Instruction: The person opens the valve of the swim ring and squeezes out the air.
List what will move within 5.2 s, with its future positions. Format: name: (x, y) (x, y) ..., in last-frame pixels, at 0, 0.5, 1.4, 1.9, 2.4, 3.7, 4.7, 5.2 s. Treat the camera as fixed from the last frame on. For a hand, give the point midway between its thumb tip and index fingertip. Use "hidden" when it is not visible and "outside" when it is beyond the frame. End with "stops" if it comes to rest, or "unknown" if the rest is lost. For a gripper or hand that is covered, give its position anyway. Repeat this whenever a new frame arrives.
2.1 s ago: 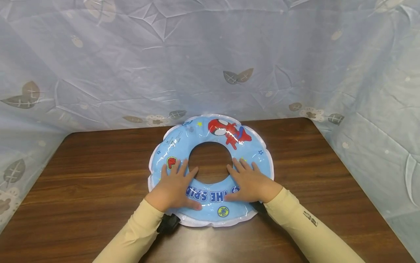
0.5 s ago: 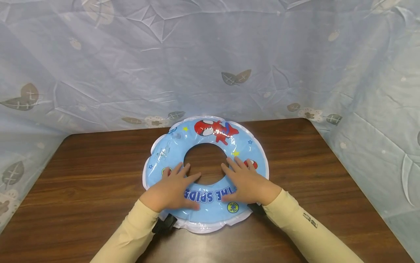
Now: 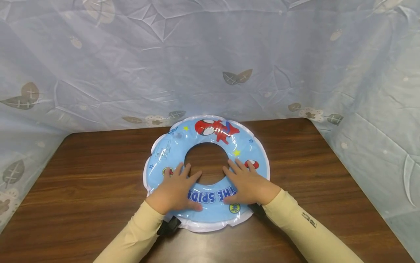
left hand: (201, 189) (205, 189) (208, 190) (207, 185) (193, 172) (193, 176) stops
right hand: (223, 184) (226, 182) (231, 174) (225, 178) (226, 174) unknown

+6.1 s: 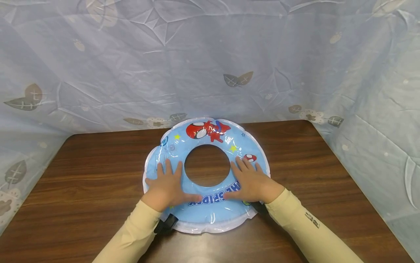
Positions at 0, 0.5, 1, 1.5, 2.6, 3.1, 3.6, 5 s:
left hand: (190, 178) (190, 181) (190, 181) (191, 181) (199, 183) unknown

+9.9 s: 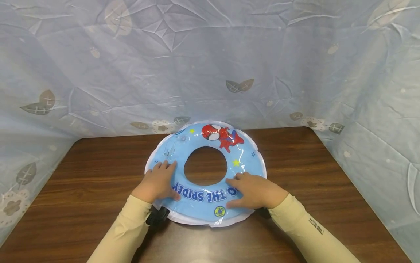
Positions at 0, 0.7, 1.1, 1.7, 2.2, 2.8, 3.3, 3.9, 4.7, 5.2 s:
left hand: (177, 178) (184, 176) (188, 182) (189, 183) (189, 183) (189, 182) (188, 180) (187, 177) (191, 182) (191, 183)
right hand: (225, 193) (230, 182) (235, 178) (235, 180) (235, 181) (236, 183) (236, 186) (237, 186) (237, 181) (237, 182)

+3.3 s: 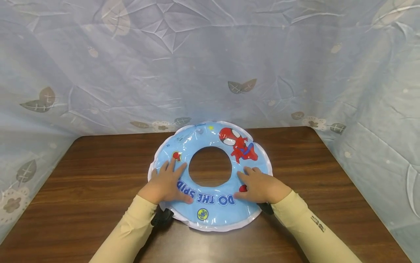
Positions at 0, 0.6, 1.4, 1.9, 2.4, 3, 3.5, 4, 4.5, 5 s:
left hand: (188, 179) (187, 177) (191, 182) (191, 183) (190, 183) (191, 182) (195, 185) stops

